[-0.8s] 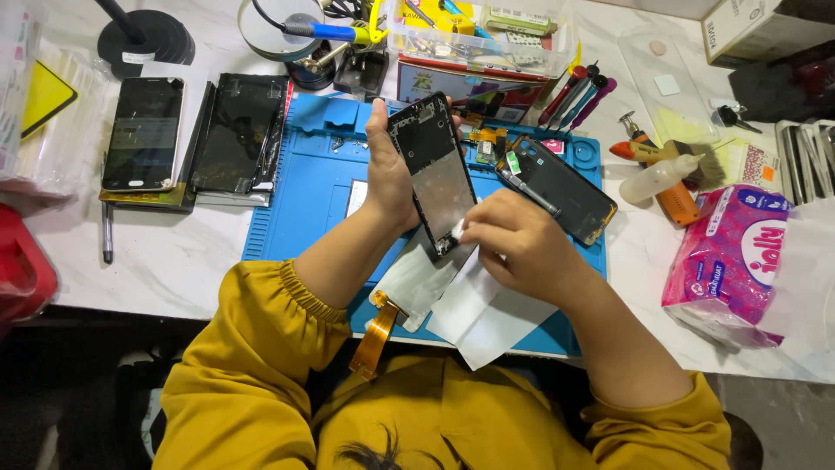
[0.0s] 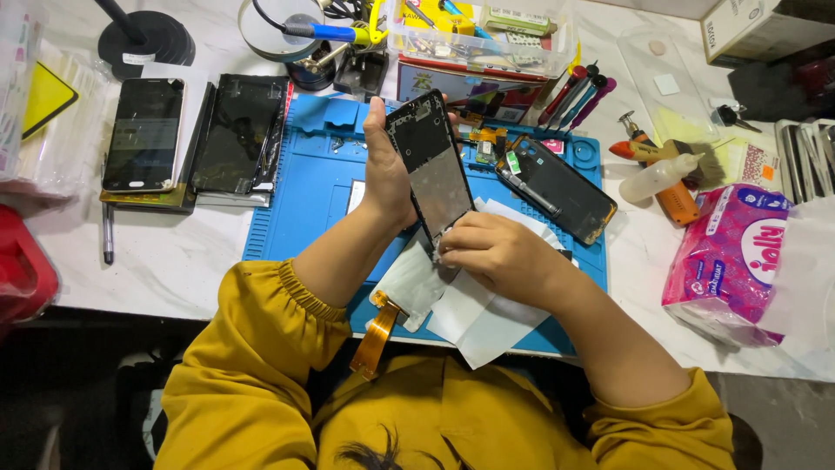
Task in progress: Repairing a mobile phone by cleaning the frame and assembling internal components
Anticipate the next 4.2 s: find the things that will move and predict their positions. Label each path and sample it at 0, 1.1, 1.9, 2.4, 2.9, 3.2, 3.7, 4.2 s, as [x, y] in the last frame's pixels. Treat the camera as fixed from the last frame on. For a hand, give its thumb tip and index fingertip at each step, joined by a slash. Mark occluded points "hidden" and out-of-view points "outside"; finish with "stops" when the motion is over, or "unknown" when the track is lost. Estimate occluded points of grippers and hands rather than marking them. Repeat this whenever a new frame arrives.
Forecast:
black phone frame: [431, 170] [433, 169] [458, 169] [449, 169] [450, 170] [444, 162] [428, 150] [434, 156]
crumpled white tissue: [447, 244] [488, 223] [504, 209] [514, 199] [514, 216] stops
translucent squeeze bottle: [656, 179] [656, 179] [656, 179] [656, 179] [656, 179] [656, 179] [629, 151] [585, 160]
left hand: [375, 104]/[447, 98] [374, 102]/[444, 95] [393, 110]/[478, 111] [389, 106]/[486, 113] [391, 104]/[488, 118] [378, 97]/[474, 101] [353, 89]/[453, 90] [365, 94]/[459, 97]
right hand: [459, 244]/[452, 258] [494, 221]/[488, 221] [491, 200]/[481, 197] [501, 189]/[496, 166] [685, 123]/[815, 96] [670, 127]/[770, 110] [614, 146]/[631, 134] [595, 162]/[613, 132]

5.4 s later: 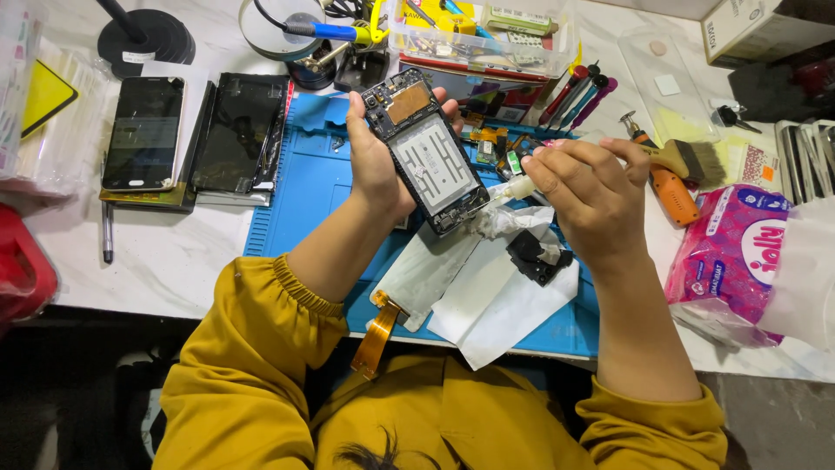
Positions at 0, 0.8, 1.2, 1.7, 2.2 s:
black phone frame: [425, 151] [426, 152] [424, 152] [426, 154] [413, 138]
translucent squeeze bottle: [541, 180] [535, 184] [547, 168] [565, 154] [653, 145]
left hand: [352, 95]/[442, 93] [352, 97]/[445, 93] [351, 97]/[439, 94] [351, 99]/[441, 97] [334, 93]/[417, 75]
right hand: [540, 155]/[526, 161] [535, 159]/[522, 166] [559, 146]/[536, 144] [551, 164]/[567, 124] [636, 141]/[676, 120]

